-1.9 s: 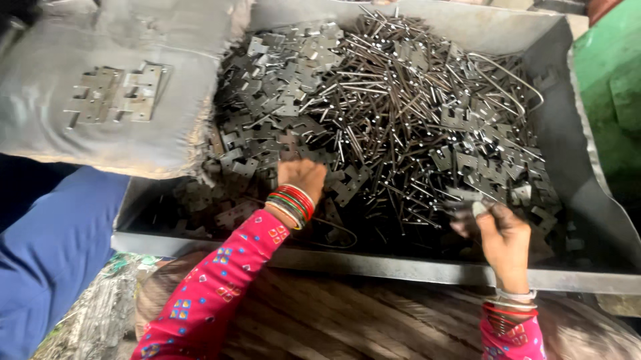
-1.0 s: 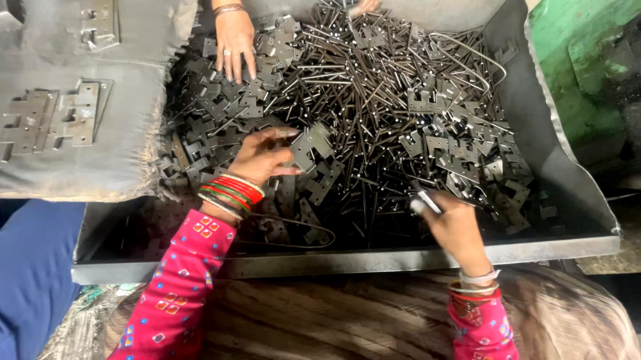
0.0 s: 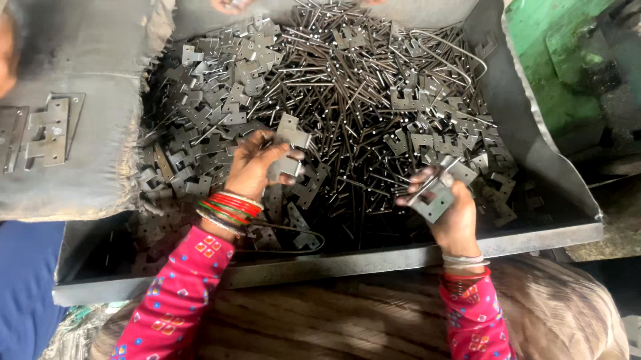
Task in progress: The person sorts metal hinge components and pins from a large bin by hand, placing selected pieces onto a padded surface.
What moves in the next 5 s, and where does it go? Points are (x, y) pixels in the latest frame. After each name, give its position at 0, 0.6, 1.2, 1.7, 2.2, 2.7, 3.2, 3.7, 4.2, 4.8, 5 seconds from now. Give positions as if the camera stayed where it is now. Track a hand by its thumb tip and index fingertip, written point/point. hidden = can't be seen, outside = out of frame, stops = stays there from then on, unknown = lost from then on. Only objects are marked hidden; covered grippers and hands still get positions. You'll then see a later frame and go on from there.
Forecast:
steel hinge leaf: (287, 146) (329, 180) (200, 70) outside outside outside hidden hidden hidden hidden hidden
steel hinge leaf with pin: (438, 190) (329, 180) (200, 70) outside outside outside hidden hidden hidden hidden hidden
steel hinge leaf: hidden hidden hidden hidden hidden (254, 153) (244, 133) (330, 177) (38, 105) (46, 128) (46, 128)
steel hinge leaf with pin: hidden hidden (440, 151) (416, 180) (503, 199) (356, 176) (425, 175) (337, 179) (38, 105) (46, 128) (46, 128)
steel hinge leaf with pin: hidden hidden hidden hidden hidden hidden hidden hidden hidden (405, 152) (446, 138)
left hand: (286, 147)/(284, 140) (320, 187)/(323, 168) (179, 113)/(180, 86) outside (264, 177)/(254, 172) (268, 164)/(259, 161) (238, 126)/(244, 125) (318, 189)/(321, 169) (60, 108)/(42, 85) (280, 183)/(277, 183) (287, 194)/(276, 189)
right hand: (442, 178)/(427, 173) (400, 186)/(414, 176) (458, 168)/(464, 171) (436, 175)/(443, 175) (534, 175)/(497, 161) (350, 185)/(363, 178) (412, 166)/(408, 163) (352, 187)/(344, 174) (400, 167)/(398, 147) (421, 154)/(414, 145) (473, 163)/(474, 149)

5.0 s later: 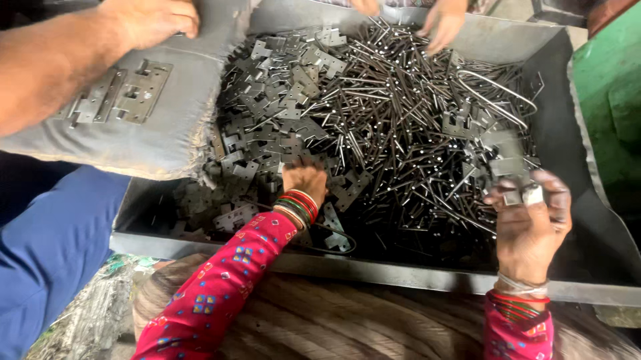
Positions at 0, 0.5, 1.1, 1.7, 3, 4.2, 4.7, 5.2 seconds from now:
steel hinge leaf: hidden (333, 161) (339, 142) (344, 126) hidden hidden hidden hidden
steel hinge leaf with pin: (508, 165) (396, 186) (473, 204) (344, 126) hidden hidden hidden hidden
steel hinge leaf with pin: hidden hidden hidden hidden (541, 211) (388, 196) (196, 60) (170, 83)
left hand: (328, 191)/(318, 185) (352, 174)/(337, 166) (329, 152)/(340, 137) (323, 152)/(329, 130) (355, 205)/(356, 180) (382, 206)/(384, 184) (187, 98)/(186, 84) (304, 152)/(305, 141)
right hand: (533, 194)/(536, 181) (396, 197)/(403, 187) (486, 186)/(477, 181) (467, 184)/(473, 176) (595, 201)/(545, 188) (408, 188)/(394, 181) (484, 187)/(498, 179) (493, 173)/(501, 169)

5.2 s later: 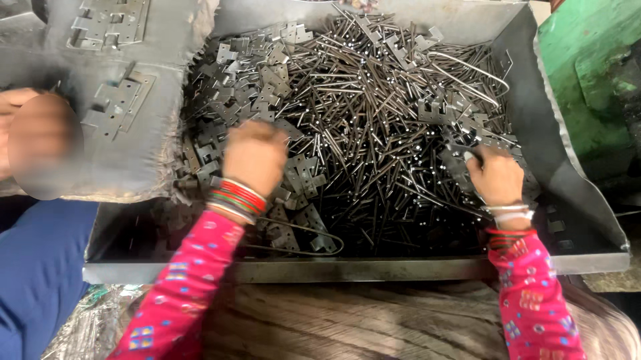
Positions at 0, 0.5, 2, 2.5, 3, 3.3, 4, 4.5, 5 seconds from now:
steel hinge leaf with pin: (463, 155) (506, 180) (250, 87) (89, 110) stops
steel hinge leaf with pin: hidden hidden hidden (422, 179) (491, 187) (354, 186) (397, 202) (323, 127) (37, 92)
steel hinge leaf: hidden hidden hidden hidden hidden (290, 173) (334, 170) (323, 127) (37, 92)
left hand: (275, 160)/(274, 149) (322, 186)/(319, 177) (234, 122)/(237, 97) (229, 120)/(221, 104) (289, 186)/(296, 175) (290, 181)/(293, 169) (336, 174)/(332, 166) (303, 152)/(307, 128) (56, 108)/(30, 83)
right hand: (468, 159)/(475, 154) (514, 167)/(496, 162) (433, 168)/(450, 161) (438, 175)/(424, 175) (488, 188)/(475, 175) (361, 193)/(362, 181) (408, 182)/(396, 179) (417, 237)/(433, 216) (424, 245)/(438, 226)

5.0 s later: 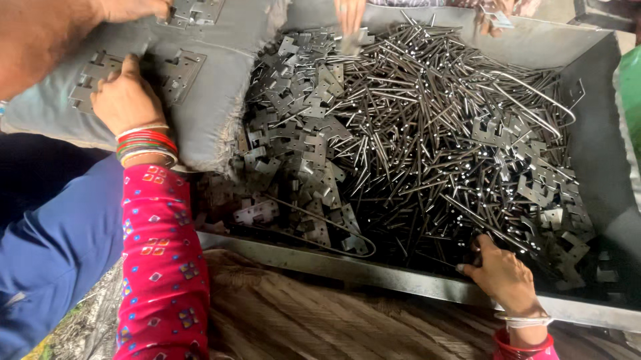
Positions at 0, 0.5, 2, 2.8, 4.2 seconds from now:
steel hinge leaf with pin: (138, 62) (146, 83) (146, 83) hidden hidden
steel hinge leaf: (138, 62) (146, 83) (146, 83) hidden hidden
steel hinge leaf: hidden hidden (365, 154) (384, 164) (205, 55)
steel hinge leaf with pin: hidden (520, 233) (560, 242) (384, 164) (205, 55)
left hand: (148, 78)/(133, 53) (348, 161)/(343, 158) (362, 159)/(369, 147) (374, 178)/(378, 158) (332, 180)/(332, 169)
right hand: (460, 268)/(479, 251) (527, 238)/(539, 235) (548, 215)/(548, 217) (482, 257)/(500, 256) (554, 231)/(544, 220)

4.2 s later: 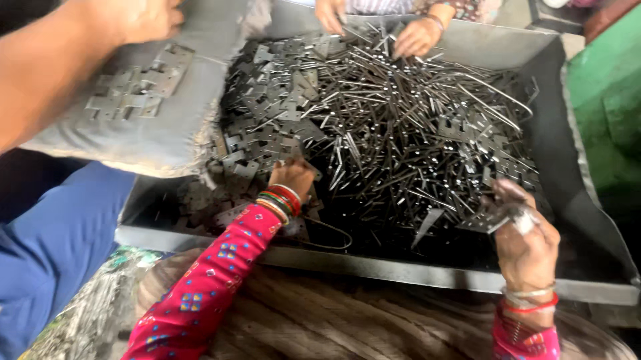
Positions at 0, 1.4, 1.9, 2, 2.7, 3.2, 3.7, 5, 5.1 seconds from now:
steel hinge leaf with pin: (493, 217) (457, 163) (413, 172) (404, 173) (345, 185) (355, 185) (326, 147) (128, 108) hidden
steel hinge leaf with pin: hidden hidden hidden hidden hidden hidden (416, 214) (383, 221) (382, 216)
left hand: (308, 186)/(307, 175) (423, 203)/(418, 194) unknown
right hand: (510, 220)/(501, 211) (456, 172)/(451, 167) (464, 186)/(451, 184) (449, 187)/(438, 186) (549, 232)/(570, 229) (507, 221)/(514, 214) (441, 209)/(446, 202) (386, 235)/(388, 220) (384, 229)/(387, 216)

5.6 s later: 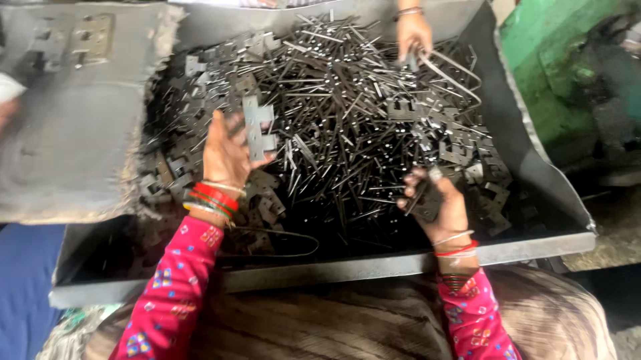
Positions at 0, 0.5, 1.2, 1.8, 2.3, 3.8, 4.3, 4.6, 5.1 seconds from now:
bent wire hook: (275, 244) (275, 244) (275, 244) (275, 244) (232, 236) (376, 175) (395, 203) (366, 216) (325, 179)
steel hinge leaf: (258, 127) (341, 193) (223, 112) (50, 131) (50, 131) hidden hidden hidden hidden
steel hinge leaf with pin: (425, 198) (348, 192) (223, 112) (50, 131) (50, 131) hidden hidden hidden hidden
left hand: (220, 123)/(245, 112) (330, 203)/(332, 184) (212, 144)/(213, 127) (206, 134)/(188, 121) (231, 137)/(221, 126) (336, 196)/(340, 173) (357, 203)/(382, 191) (307, 204)/(341, 190) (267, 201)/(298, 166)
right hand: (436, 172)/(416, 172) (355, 198)/(358, 177) (430, 205)/(443, 189) (292, 236)/(294, 225) (265, 233)/(277, 234) (501, 181)/(500, 180) (506, 203)/(510, 210) (504, 205)/(507, 217) (514, 206)/(517, 215)

